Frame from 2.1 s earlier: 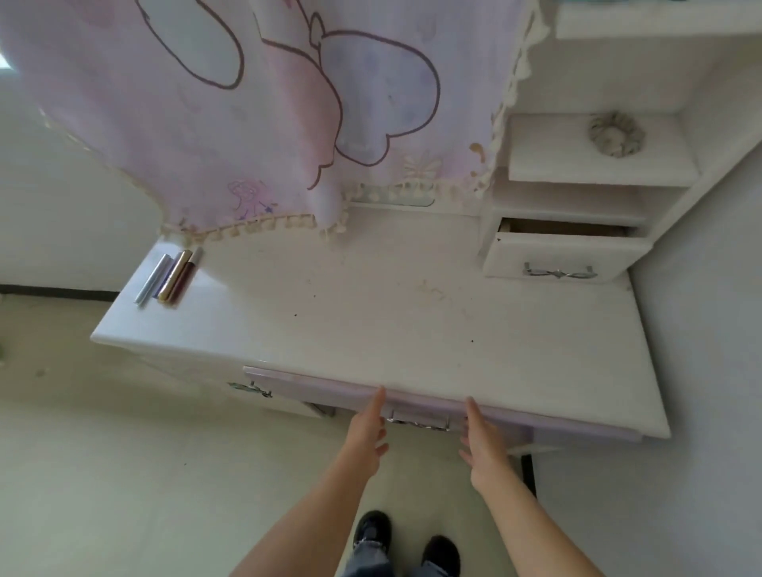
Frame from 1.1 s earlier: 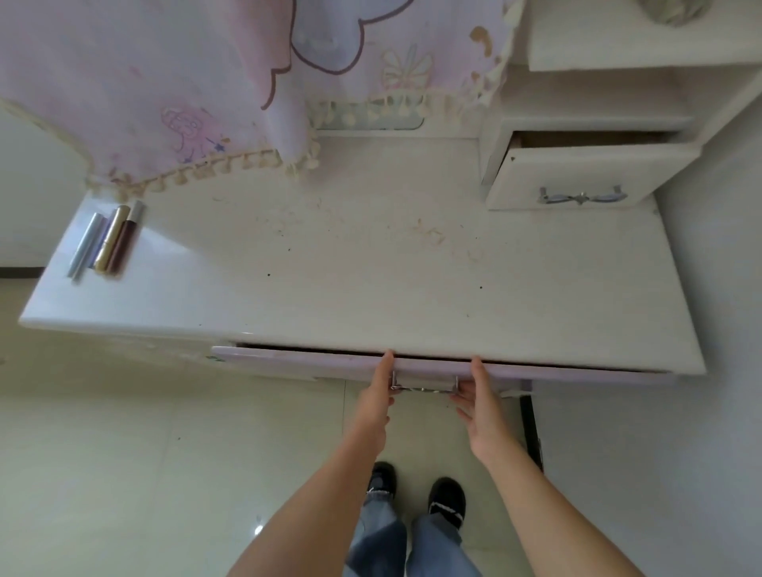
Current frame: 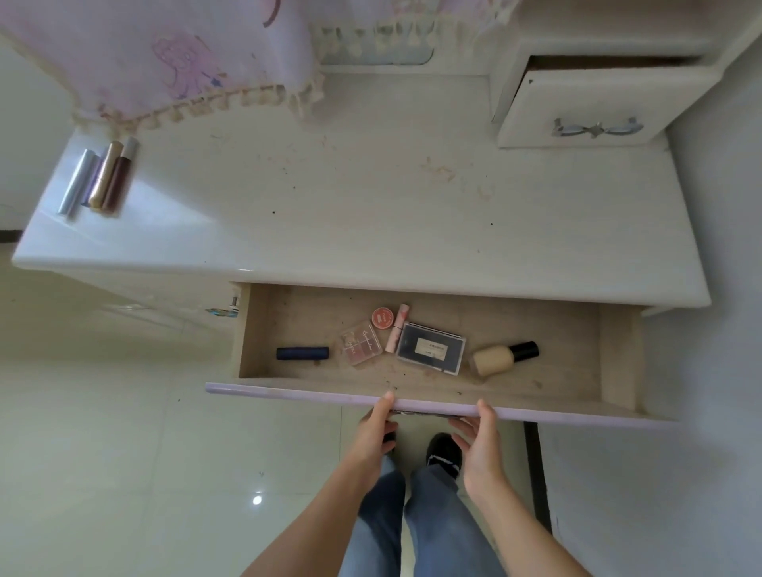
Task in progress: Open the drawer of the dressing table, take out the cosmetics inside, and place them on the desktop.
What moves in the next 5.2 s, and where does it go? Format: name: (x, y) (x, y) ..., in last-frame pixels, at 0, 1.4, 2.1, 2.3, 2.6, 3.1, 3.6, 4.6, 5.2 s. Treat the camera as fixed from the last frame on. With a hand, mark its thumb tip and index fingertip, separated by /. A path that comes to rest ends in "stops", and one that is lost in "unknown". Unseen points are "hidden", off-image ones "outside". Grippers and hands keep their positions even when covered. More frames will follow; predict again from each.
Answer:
dark navy cosmetic tube: (302, 353) (302, 353) (309, 350) (312, 360) (309, 353) (272, 339) (174, 274) outside (73, 220)
pink lip balm tube: (396, 328) (396, 328) (396, 328) (400, 331) (396, 329) (370, 325) (316, 244) (76, 234) (146, 243)
left hand: (390, 395)/(398, 404) (302, 403)/(303, 392) (305, 343)/(310, 342) (303, 352)/(310, 351) (306, 350)/(305, 348) (277, 336)/(274, 336) (182, 268)/(168, 274) outside (72, 210)/(69, 216)
right hand: (474, 404)/(458, 405) (396, 381)/(392, 385) (401, 327)/(402, 330) (395, 328)/(404, 329) (387, 317)/(399, 334) (365, 330)/(368, 327) (302, 236)/(315, 245) (76, 221)/(78, 235) (149, 240)/(152, 243)

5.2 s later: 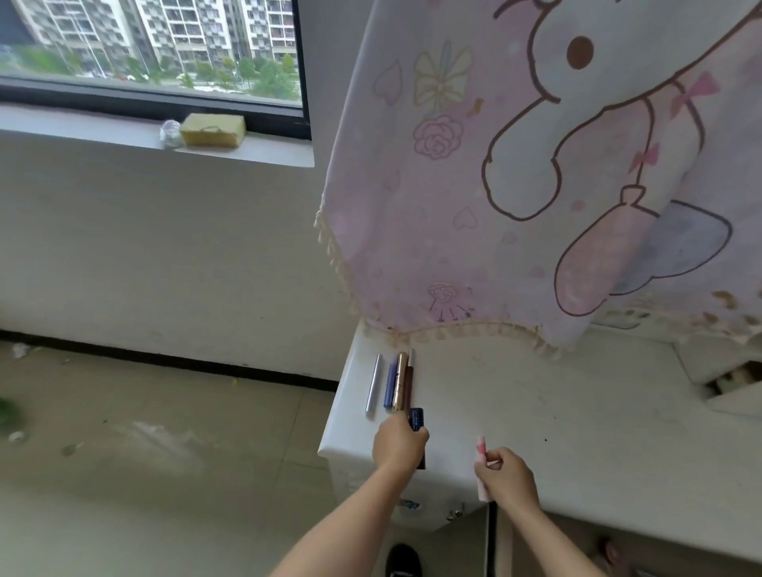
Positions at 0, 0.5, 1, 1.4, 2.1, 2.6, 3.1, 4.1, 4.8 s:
dark navy cosmetic tube: (418, 435) (430, 386) (427, 377) (420, 385) stops
pink lip balm tube: (481, 468) (495, 450) (478, 425) (446, 381) (428, 390) stops
small clear eyeshadow palette: outside outside outside outside outside outside outside (588, 576) (589, 530)
small round red pot: (614, 552) (614, 552) (614, 552) (614, 552) (614, 552) (614, 552) (614, 552) (605, 553) (704, 574)
left hand: (420, 427)/(415, 431) (429, 385)/(424, 386) (433, 370)/(415, 364) (369, 413)/(351, 412) (353, 412)/(333, 391) (463, 442)/(444, 415) outside outside (604, 564)/(572, 490)
right hand: (477, 463)/(481, 467) (488, 450)/(491, 451) (472, 423)/(475, 426) (443, 370)/(444, 389) (450, 386)/(455, 381) (563, 516)/(570, 509) outside outside/(604, 559) outside/(685, 545)

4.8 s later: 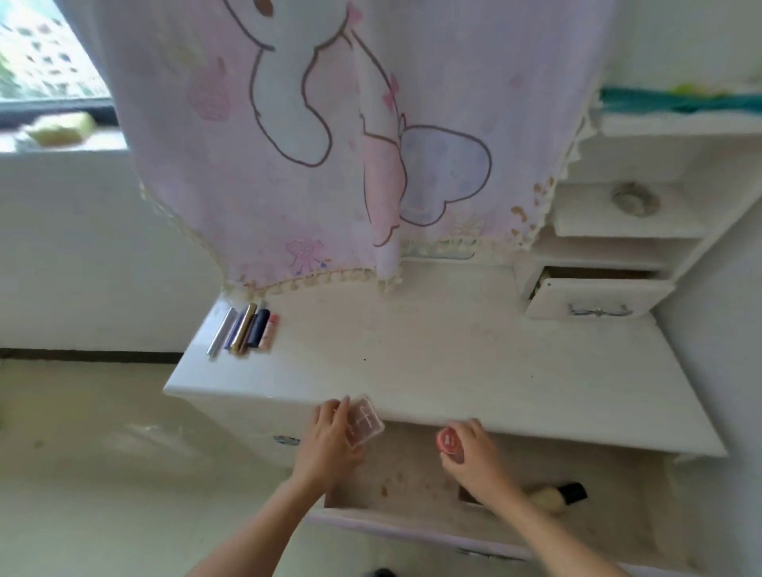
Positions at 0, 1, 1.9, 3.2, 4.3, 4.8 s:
small clear eyeshadow palette: (362, 420) (305, 325) stops
small round red pot: (449, 441) (357, 324) stops
black rectangular makeup case: (472, 495) (472, 495) (472, 495) (472, 495) (472, 484) (448, 390)
foundation bottle with black cap: (555, 497) (555, 497) (555, 497) (555, 497) (554, 494) (553, 424)
left hand: (363, 442)/(348, 389) (307, 335)/(310, 298) (358, 342)/(361, 339) (474, 497)/(476, 472) (457, 506)/(461, 455) (433, 436)/(432, 382)
right hand: (438, 448)/(441, 422) (370, 333)/(358, 329) (418, 371)/(430, 343) (572, 522)/(580, 502) (535, 496)/(546, 486) (532, 429)/(548, 418)

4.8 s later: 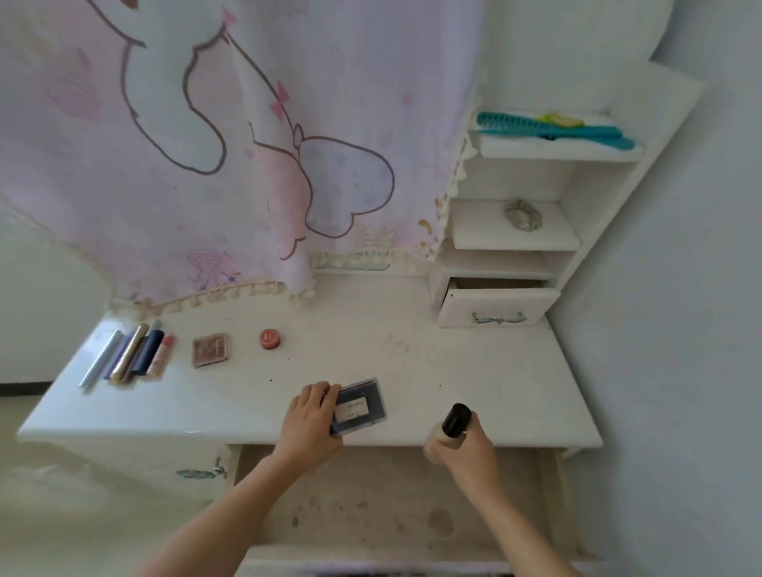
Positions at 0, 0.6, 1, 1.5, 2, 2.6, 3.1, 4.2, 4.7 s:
wide drawer with lilac front: (399, 518) (399, 518) (399, 518) (399, 518) (400, 513) (400, 519) (401, 511) (400, 462) (396, 457)
black rectangular makeup case: (352, 408) (336, 357) (335, 354) stops
foundation bottle with black cap: (448, 435) (401, 328) stops
left hand: (336, 458)/(337, 400) (325, 362)/(328, 330) (325, 364)/(324, 330) (327, 417)/(325, 393) (338, 576)/(338, 540) (332, 557)/(332, 547) outside (337, 505)/(330, 446) (337, 444)/(325, 417)
right hand: (430, 442)/(444, 430) (389, 328)/(397, 323) (392, 323)/(398, 323) (432, 397)/(449, 370) (446, 574)/(455, 538) (452, 560)/(448, 543) outside/(453, 564) (473, 483)/(463, 447) (423, 456)/(445, 423)

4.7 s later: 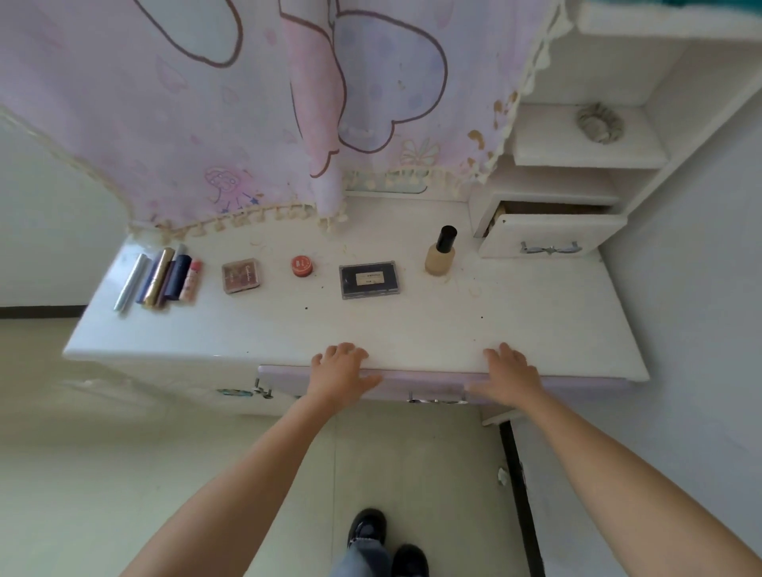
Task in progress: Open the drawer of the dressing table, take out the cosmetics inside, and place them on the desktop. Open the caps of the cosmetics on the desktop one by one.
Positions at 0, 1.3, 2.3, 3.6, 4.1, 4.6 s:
wide drawer with lilac front: (435, 384) (246, 399) hidden hidden hidden hidden
slim silver mascara: (131, 283) (131, 283) (129, 279) outside outside outside
left hand: (380, 371)/(365, 344) (15, 342)/(15, 332) (109, 296)/(110, 296) outside outside outside
right hand: (466, 384)/(487, 353) (136, 307)/(149, 278) (162, 240)/(170, 228) outside outside outside

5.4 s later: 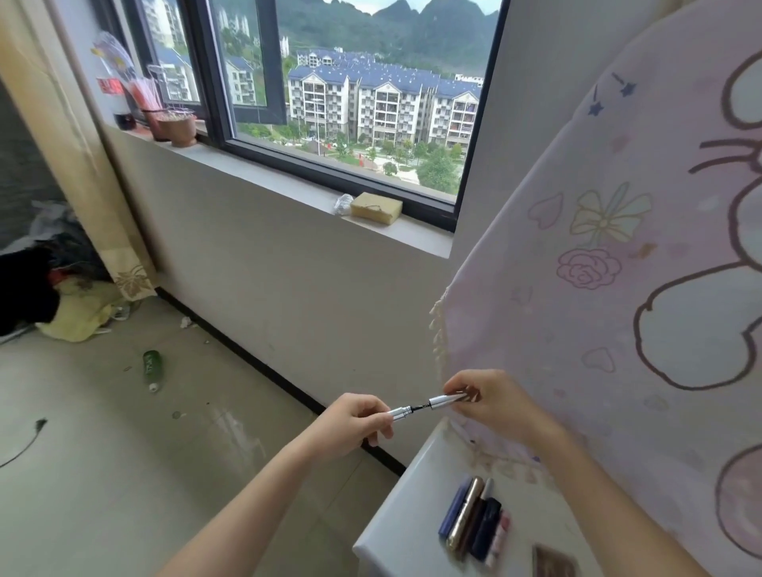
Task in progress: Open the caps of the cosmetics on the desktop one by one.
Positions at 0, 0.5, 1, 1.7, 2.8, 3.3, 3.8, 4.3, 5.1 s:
slim silver mascara: (413, 408) (419, 485) (426, 487) (436, 484) (427, 501) stops
periwinkle blue cosmetic pen: (452, 512) (452, 512) (452, 512) (452, 512) (436, 402) (428, 402) (423, 398) (404, 398) (436, 482)
left hand: (392, 415)/(396, 425) (410, 496)/(403, 505) (415, 495)/(410, 505) (437, 558)/(424, 534) (424, 406)/(418, 409) (404, 405)/(404, 406) (387, 387)/(397, 387) (410, 404)/(416, 411) (418, 502)/(420, 496)
right hand: (455, 404)/(442, 395) (455, 461)/(444, 460) (459, 458)/(437, 451) (474, 454)/(461, 442) (458, 393)/(456, 391) (445, 386)/(444, 394) (452, 415)/(449, 398) (444, 417)/(437, 432) (462, 477)/(447, 464)

